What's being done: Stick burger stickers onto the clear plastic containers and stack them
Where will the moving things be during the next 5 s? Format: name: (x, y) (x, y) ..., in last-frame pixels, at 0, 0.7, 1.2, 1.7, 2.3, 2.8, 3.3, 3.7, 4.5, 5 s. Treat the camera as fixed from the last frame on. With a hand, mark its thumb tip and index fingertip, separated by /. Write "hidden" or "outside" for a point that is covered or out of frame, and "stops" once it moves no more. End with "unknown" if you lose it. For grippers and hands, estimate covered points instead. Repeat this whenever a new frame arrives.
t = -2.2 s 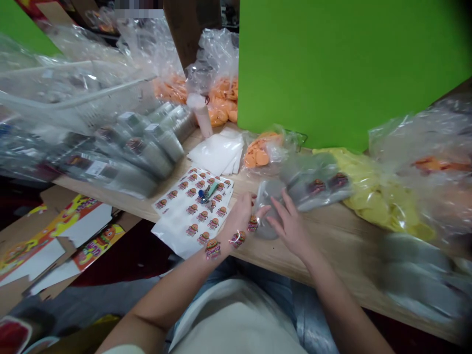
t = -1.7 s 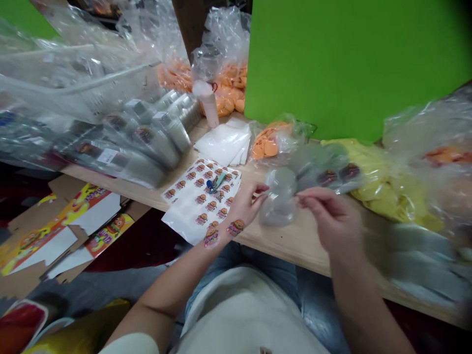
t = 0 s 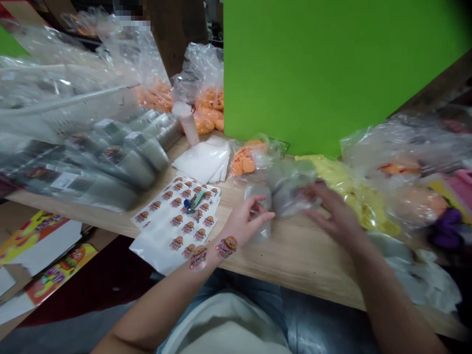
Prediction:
clear plastic clamshell container: (257, 206) (257, 206) (253, 211) (257, 210) (257, 210) (256, 209) (267, 218) (274, 211) (305, 193) (303, 192)
burger sticker: (226, 246) (229, 251) (270, 213) (258, 220) (255, 223) (264, 217) (278, 233) (294, 229) (322, 184) (317, 186)
burger sticker: (198, 258) (205, 259) (178, 267) (189, 260) (195, 265) (165, 277) (177, 266) (189, 256) (197, 261) (160, 288)
left hand: (271, 216)/(267, 202) (264, 218)/(266, 214) (250, 234)/(250, 208) (253, 234)/(251, 205) (255, 227)/(252, 207) (240, 218)/(241, 211) (269, 232)/(269, 233) (276, 227)/(256, 230) (253, 216)/(243, 204) (222, 232)/(225, 225)
right hand: (307, 210)/(311, 184) (244, 240)/(237, 229) (272, 211)/(265, 202) (257, 215)/(247, 206) (257, 217)/(247, 204) (257, 236)/(267, 204) (275, 251)/(276, 219) (290, 246)/(292, 215) (336, 191)/(321, 176) (242, 200)/(244, 185)

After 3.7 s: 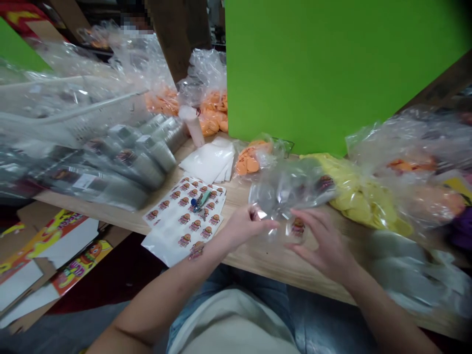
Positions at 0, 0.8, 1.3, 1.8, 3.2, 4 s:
clear plastic clamshell container: (277, 208) (310, 191) stops
burger sticker: (298, 226) (327, 182) (322, 184) stops
burger sticker: (196, 251) (204, 257) (170, 282) hidden (264, 225) (272, 226)
left hand: (279, 224)/(260, 227) (257, 214)/(248, 202) (228, 230)/(230, 223) (247, 239)/(249, 236) (262, 227)/(262, 214) (268, 224)/(267, 224)
right hand: (294, 242)/(295, 212) (341, 189)/(325, 175) (246, 199)/(248, 184) (201, 294)/(192, 298) (268, 222)/(266, 204) (273, 242)/(276, 211)

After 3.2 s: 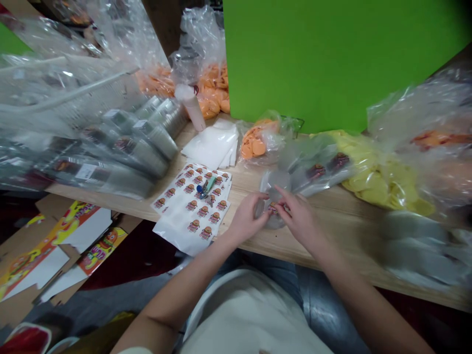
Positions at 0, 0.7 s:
burger sticker: (273, 208) (284, 210)
left hand: (271, 211)/(270, 198) (280, 209)/(277, 208)
right hand: (278, 206)/(275, 187) (283, 225)/(288, 194)

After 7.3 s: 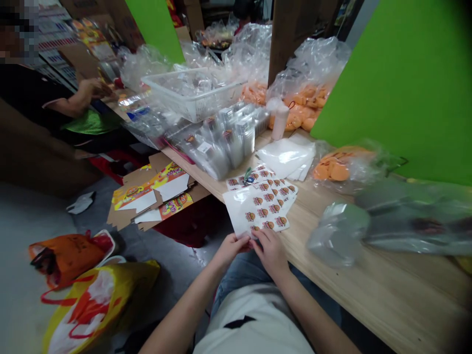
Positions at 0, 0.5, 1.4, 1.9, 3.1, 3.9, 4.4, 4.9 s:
burger sticker sheet: (255, 209) (259, 206) (268, 212) (262, 212) (265, 213) (255, 221) (253, 235) (252, 228)
burger sticker: (255, 233) (266, 226) (222, 256) (223, 245) (224, 247) (205, 245) (168, 242) (211, 235)
burger sticker: hidden hidden hidden hidden hidden (218, 223) (224, 219) (232, 214)
left hand: (252, 238)/(254, 239) (256, 234)/(259, 237) (260, 234)/(259, 234) (260, 227)/(261, 225) (246, 215)/(250, 214) (244, 220)/(246, 215) (206, 214)/(222, 203) (263, 212)/(262, 218)
right hand: (255, 240)/(252, 234) (268, 225)/(263, 225) (237, 257)/(232, 239) (258, 224)/(257, 222) (242, 233)/(235, 226) (276, 208)/(285, 202) (266, 211)/(262, 201) (269, 213)/(264, 203)

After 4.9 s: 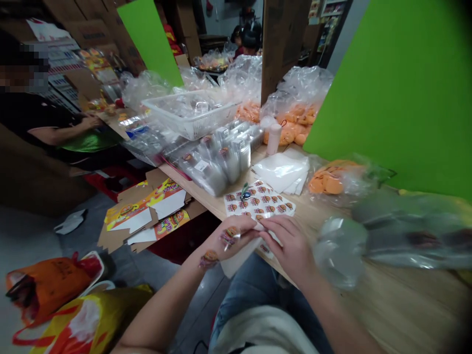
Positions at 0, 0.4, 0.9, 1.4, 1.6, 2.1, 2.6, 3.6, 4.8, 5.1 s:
burger sticker sheet: (251, 251) (267, 255) (264, 258) (265, 250) (258, 250) (272, 273) (273, 259) (267, 260) (259, 252) (261, 255)
burger sticker: (209, 260) (216, 266) (219, 268) (226, 264) (211, 258) (212, 258) (197, 252) (230, 258) (233, 256) (201, 230)
burger sticker: (230, 236) (239, 243) (243, 244) (249, 245) (235, 239) (237, 239) (221, 230) (255, 237) (257, 237) (223, 211)
burger sticker: hidden hidden hidden hidden (294, 208) (249, 214) (232, 207) (261, 209) (264, 208) hidden
left hand: (261, 233)/(260, 239) (270, 236)/(267, 243) (271, 238)/(277, 239) (275, 243)/(274, 209) (270, 244)/(274, 206) (267, 242)/(275, 210) (260, 241)/(254, 194) (277, 240)/(278, 193) (279, 234)/(278, 193) (260, 229)/(255, 180)
right hand: (268, 234)/(262, 223) (282, 228)/(274, 226) (286, 222)/(279, 223) (282, 219)/(275, 200) (309, 202)/(304, 193) (294, 221)/(295, 198) (287, 234)/(281, 209) (319, 208)/(314, 200) (286, 211)/(277, 188) (290, 225)/(285, 205)

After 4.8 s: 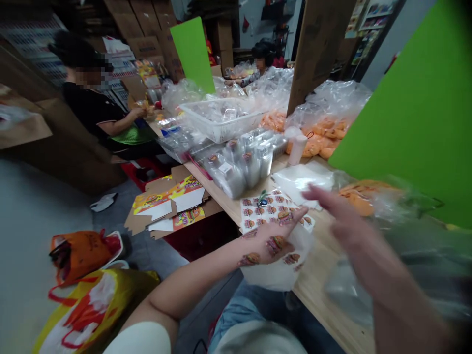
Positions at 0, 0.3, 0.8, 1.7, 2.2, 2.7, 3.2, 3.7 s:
burger sticker sheet: (277, 261) (278, 264) (296, 268) (285, 236) (289, 217) (281, 222) (281, 227) (283, 214)
burger sticker: (249, 260) (223, 228) (235, 254) (202, 240) (188, 288) (228, 288) (232, 276) (223, 265)
burger sticker: (275, 245) (244, 213) (255, 237) (226, 225) (206, 264) (249, 269) (253, 258) (242, 249)
burger sticker: (285, 217) hidden hidden (250, 212) (218, 239) (255, 243) (259, 240) hidden
left hand: (300, 247)/(301, 204) (280, 237)/(279, 188) (294, 242)/(286, 193) (291, 243)/(301, 194) (244, 220)/(240, 205) (288, 232)/(278, 220) (294, 230)/(290, 220) (288, 227)/(285, 225)
right hand: (313, 222)/(304, 198) (311, 239)/(306, 218) (299, 248)/(292, 240) (317, 239)/(329, 208) (321, 215)/(317, 214) (316, 222)/(325, 214) (303, 243)/(310, 230) (313, 229)/(327, 221)

